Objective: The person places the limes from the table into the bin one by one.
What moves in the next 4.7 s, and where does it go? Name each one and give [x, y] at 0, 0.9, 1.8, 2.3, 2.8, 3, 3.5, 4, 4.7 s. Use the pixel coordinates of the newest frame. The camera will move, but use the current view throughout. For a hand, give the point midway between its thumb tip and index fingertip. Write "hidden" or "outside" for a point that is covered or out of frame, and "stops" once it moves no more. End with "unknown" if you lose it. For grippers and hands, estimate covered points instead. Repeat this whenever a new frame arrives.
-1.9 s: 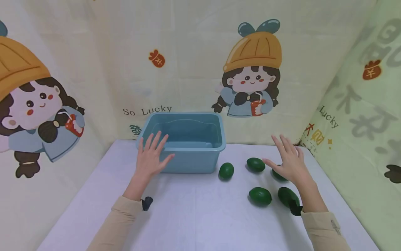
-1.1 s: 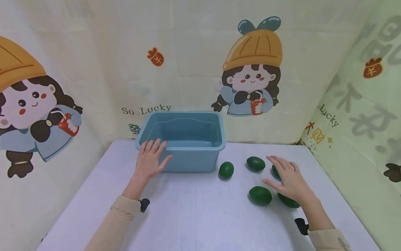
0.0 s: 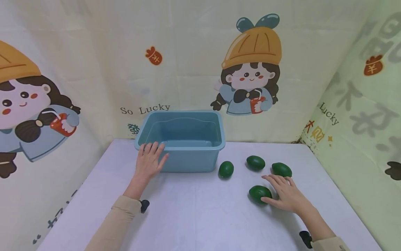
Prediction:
green lime: [260, 195] [260, 195] [260, 194] [260, 195] [260, 193] [259, 191] [257, 183] [254, 177] [251, 166]
right hand: [264, 190] [263, 196] [263, 198] [263, 198] [263, 196] [262, 194] [260, 186] [257, 179] [254, 169]

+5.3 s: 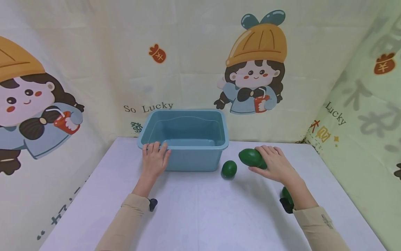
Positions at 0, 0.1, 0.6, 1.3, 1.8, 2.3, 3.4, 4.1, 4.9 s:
green lime: [251, 158] [250, 157] [246, 151] [240, 143] [234, 137] [228, 133] [213, 129] [207, 131] [204, 132]
right hand: [254, 161] [253, 160] [249, 153] [243, 146] [237, 140] [231, 135] [213, 131] [207, 133] [204, 132]

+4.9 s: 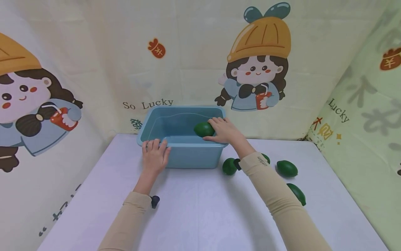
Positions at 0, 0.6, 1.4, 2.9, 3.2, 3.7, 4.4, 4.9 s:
green lime: [204, 130] [204, 140] [204, 140] hidden hidden hidden hidden hidden
right hand: [205, 130] [204, 130] [206, 129] [220, 130] [226, 131] [233, 137] [235, 147] [235, 154]

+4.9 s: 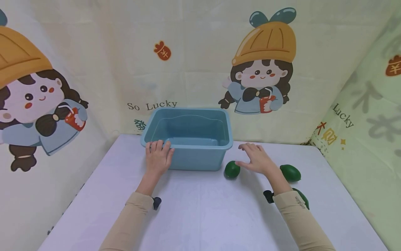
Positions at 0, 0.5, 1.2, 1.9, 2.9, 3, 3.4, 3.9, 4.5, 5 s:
right hand: [238, 157] [236, 162] [235, 168] [235, 171] stops

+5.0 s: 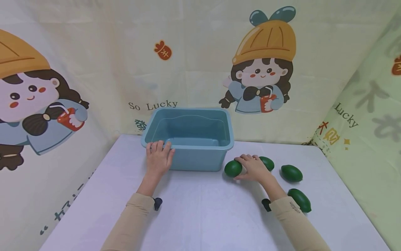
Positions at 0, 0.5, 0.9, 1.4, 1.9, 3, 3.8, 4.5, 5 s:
green lime: [233, 169] [235, 169] [236, 168] [237, 166] [239, 164] [242, 155] [241, 149] [240, 144] [239, 140]
right hand: [235, 171] [237, 171] [238, 170] [240, 168] [241, 167] [245, 158] [244, 152] [243, 147] [241, 143]

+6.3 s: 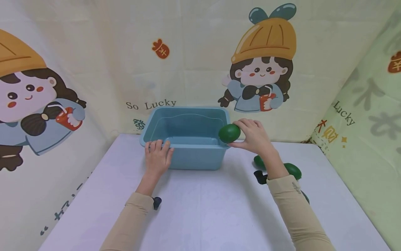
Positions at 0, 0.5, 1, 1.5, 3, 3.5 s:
green lime: [229, 133] [225, 131] [220, 132] [217, 132] [208, 134] hidden
right hand: [232, 135] [227, 134] [222, 133] [218, 133] [209, 132] [209, 131]

